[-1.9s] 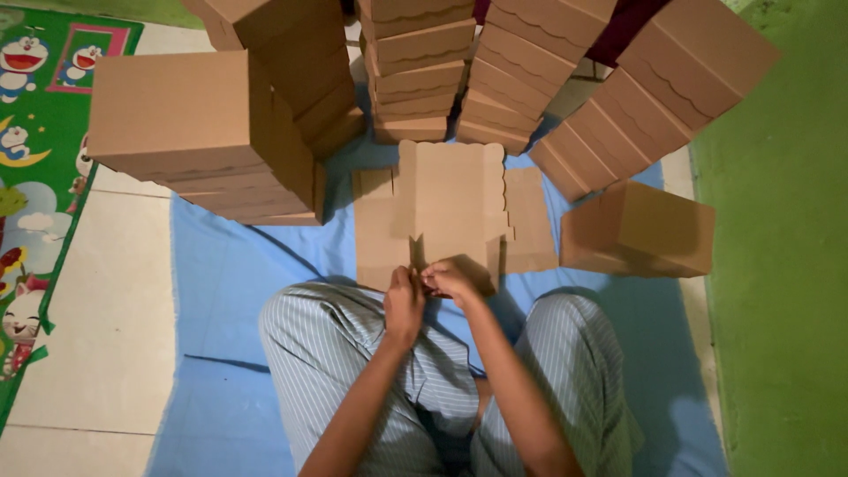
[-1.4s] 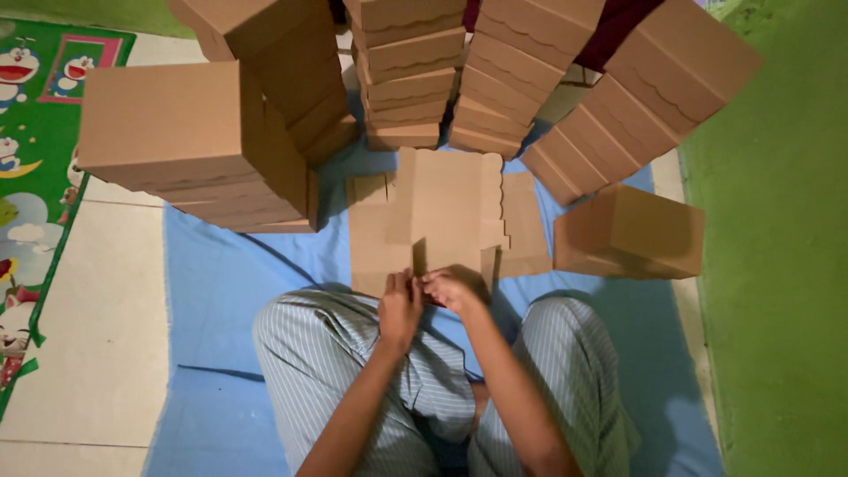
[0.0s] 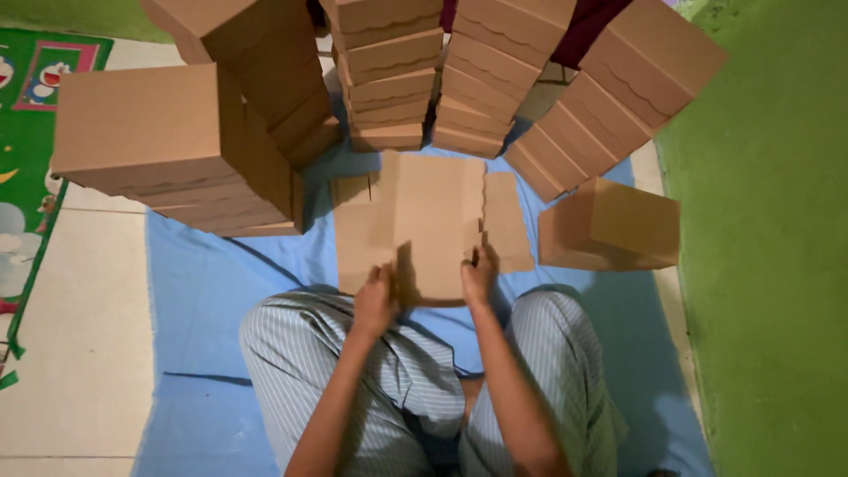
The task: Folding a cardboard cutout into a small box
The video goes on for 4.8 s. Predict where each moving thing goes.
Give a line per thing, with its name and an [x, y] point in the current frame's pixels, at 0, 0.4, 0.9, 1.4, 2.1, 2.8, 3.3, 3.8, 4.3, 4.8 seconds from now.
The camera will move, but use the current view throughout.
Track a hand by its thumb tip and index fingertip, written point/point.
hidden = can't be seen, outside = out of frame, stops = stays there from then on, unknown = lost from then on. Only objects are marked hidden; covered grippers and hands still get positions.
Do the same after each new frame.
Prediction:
brown cardboard box cutout with scalloped edges: [435, 232] [439, 230] [432, 231] [427, 227] [418, 223] [419, 241] [416, 241] stops
left hand: [395, 293]/[389, 270] [471, 232]/[461, 226] [481, 225]/[468, 224] [461, 214]/[462, 215] [454, 245]/[454, 243] [447, 261]/[446, 249] [448, 258]/[443, 249] [444, 261]/[444, 248] stops
right hand: [468, 263]/[471, 245] [463, 246]/[470, 231] [465, 262]/[475, 250] [463, 258]/[472, 254] [465, 254]/[466, 257] [450, 251]/[458, 254] [453, 255]/[457, 255] [449, 257]/[454, 254] [447, 263]/[455, 260] [442, 263]/[453, 263]

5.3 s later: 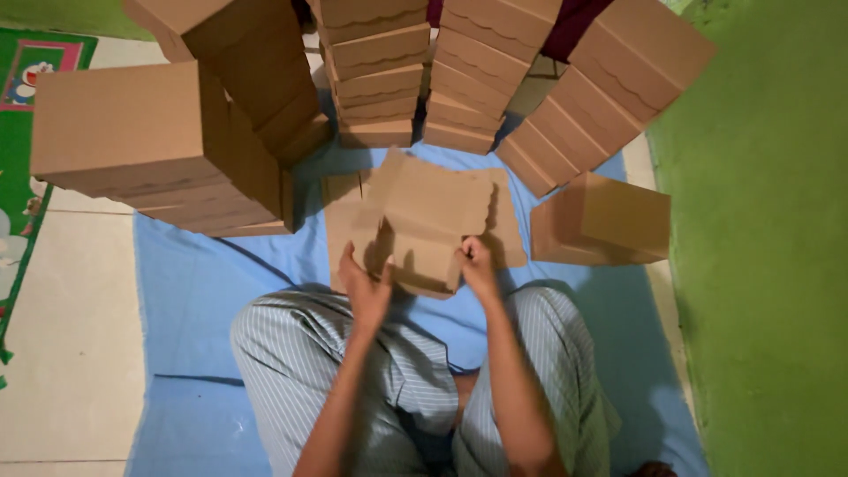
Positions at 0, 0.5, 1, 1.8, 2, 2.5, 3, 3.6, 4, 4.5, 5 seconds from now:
brown cardboard box cutout with scalloped edges: [424, 227] [423, 232] [443, 228] [438, 233] [437, 235] [433, 237] [441, 242] stops
left hand: [391, 262]/[355, 244] [384, 257]/[372, 239] [401, 268]/[388, 247] [391, 256]/[385, 240] [388, 256]/[392, 254] [383, 263]/[386, 264] stops
right hand: [457, 252]/[463, 253] [482, 241]/[485, 240] [380, 220]/[392, 230] [406, 249]/[406, 249] [401, 262]/[401, 258] [403, 264]/[403, 260] [408, 263]/[410, 259] [407, 266]/[410, 262] [407, 266]/[411, 261] [404, 261]/[408, 256] [409, 266]/[409, 263]

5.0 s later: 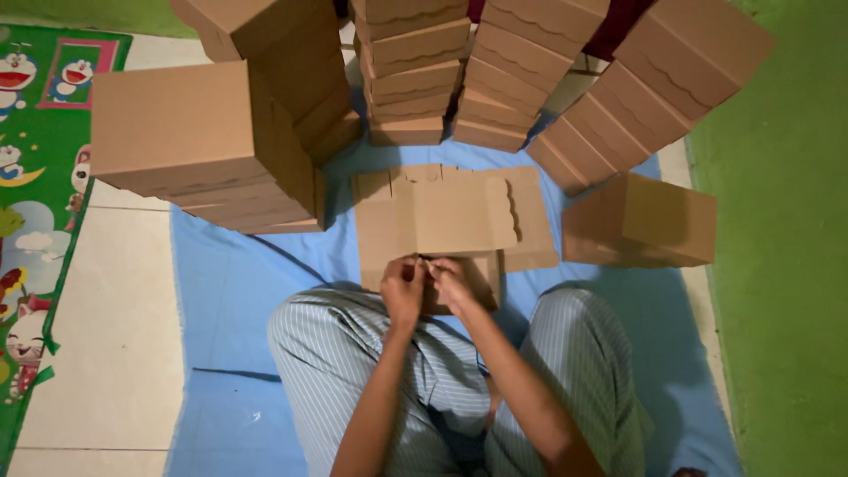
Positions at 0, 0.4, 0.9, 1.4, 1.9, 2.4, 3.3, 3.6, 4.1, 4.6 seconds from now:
brown cardboard box cutout with scalloped edges: [457, 245] [454, 241] [462, 236] [456, 221] [449, 224] [445, 226] [467, 241] [471, 244] [471, 252] [474, 255]
left hand: [421, 261]/[413, 263] [417, 265]/[414, 261] [410, 252]/[416, 249] [416, 256]/[416, 233] [435, 262]/[405, 226] [433, 262]/[411, 229] [425, 292]/[425, 272] [424, 285]/[427, 266] [501, 223]/[474, 240] [489, 230]/[481, 245]
right hand: [427, 265]/[427, 261] [433, 268]/[431, 265] [504, 249]/[506, 250] [490, 240]/[495, 235] [483, 260]/[485, 234] [475, 257]/[476, 228] [527, 228]/[532, 213] [532, 231]/[530, 244] [506, 246]/[505, 239] [513, 247]/[506, 247]

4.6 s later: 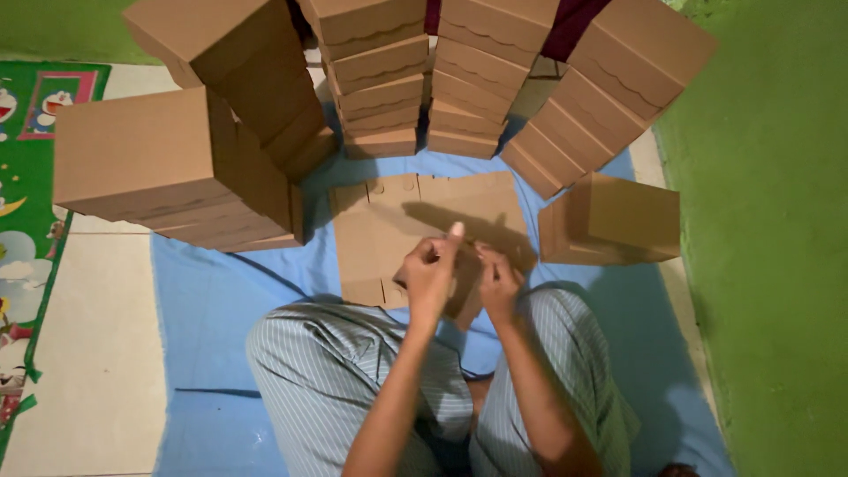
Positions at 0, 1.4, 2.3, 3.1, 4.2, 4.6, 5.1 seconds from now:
brown cardboard box cutout with scalloped edges: [448, 262] [442, 255] [428, 262] [426, 265] [426, 275] [431, 272] [443, 266]
left hand: [458, 236]/[453, 252] [463, 254]/[464, 254] [475, 263]/[462, 261] [479, 257]/[465, 267] [473, 264]/[465, 273] [431, 276]/[420, 270] [401, 266]/[399, 254]
right hand: [487, 252]/[481, 253] [486, 244]/[488, 240] [475, 253]/[474, 254] [493, 250]/[494, 255] [471, 273]/[486, 264] [480, 247]/[484, 244] [489, 241]/[507, 233]

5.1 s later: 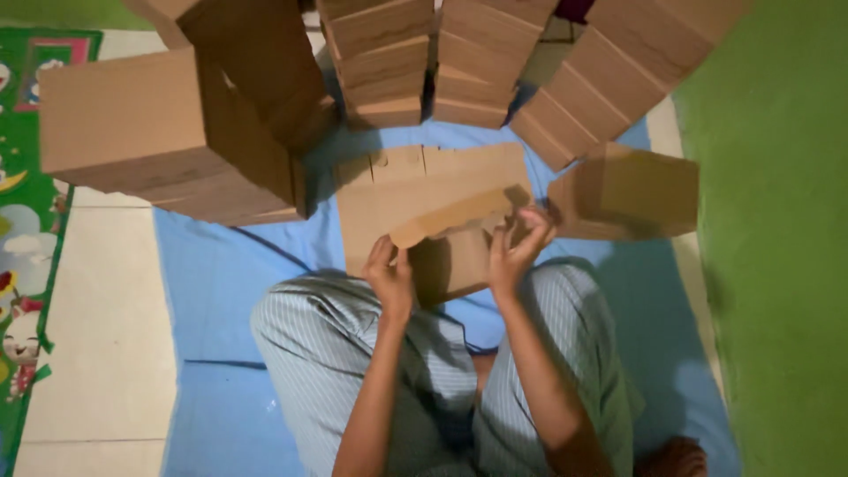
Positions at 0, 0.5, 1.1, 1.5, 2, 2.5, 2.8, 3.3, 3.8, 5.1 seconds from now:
brown cardboard box cutout with scalloped edges: [448, 249] [452, 249] [458, 247] [460, 243] [463, 243] [460, 244] [460, 244] [462, 253] [461, 253] [421, 255]
left hand: [405, 248]/[403, 237] [422, 251]/[432, 238] [423, 236]/[427, 229] [438, 236]/[439, 237] [444, 239]/[444, 242] [446, 243]/[444, 242] [466, 243]/[438, 222] [451, 254]/[440, 252] [440, 256]/[431, 252] [390, 281]/[375, 226]
right hand: [496, 224]/[514, 215] [458, 249]/[462, 251] [461, 245]/[464, 240] [451, 242]/[457, 243] [446, 247]/[452, 249] [452, 246]/[453, 244] [453, 249]/[450, 244] [453, 255]/[452, 246] [439, 252]/[439, 244] [463, 302]/[460, 280]

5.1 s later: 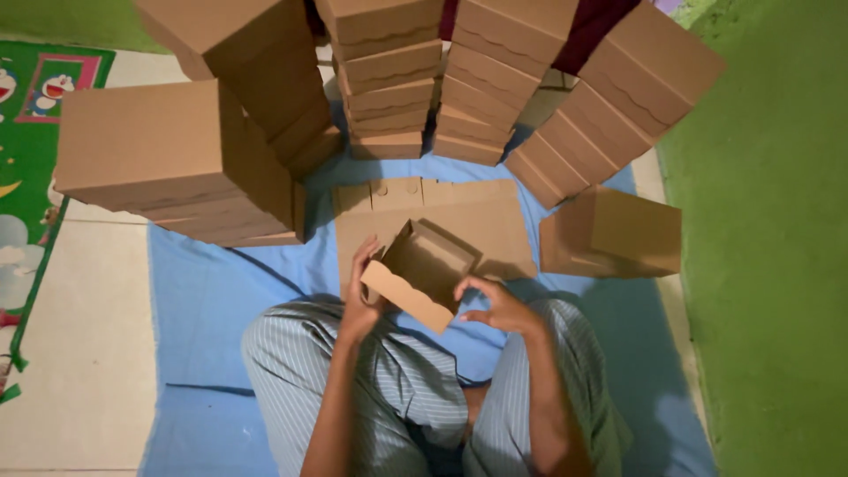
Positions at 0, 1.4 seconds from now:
brown cardboard box cutout with scalloped edges: [419, 274] [443, 265]
left hand: [388, 299]/[374, 245] [427, 260]/[401, 239]
right hand: [459, 321]/[456, 299] [476, 250]/[491, 242]

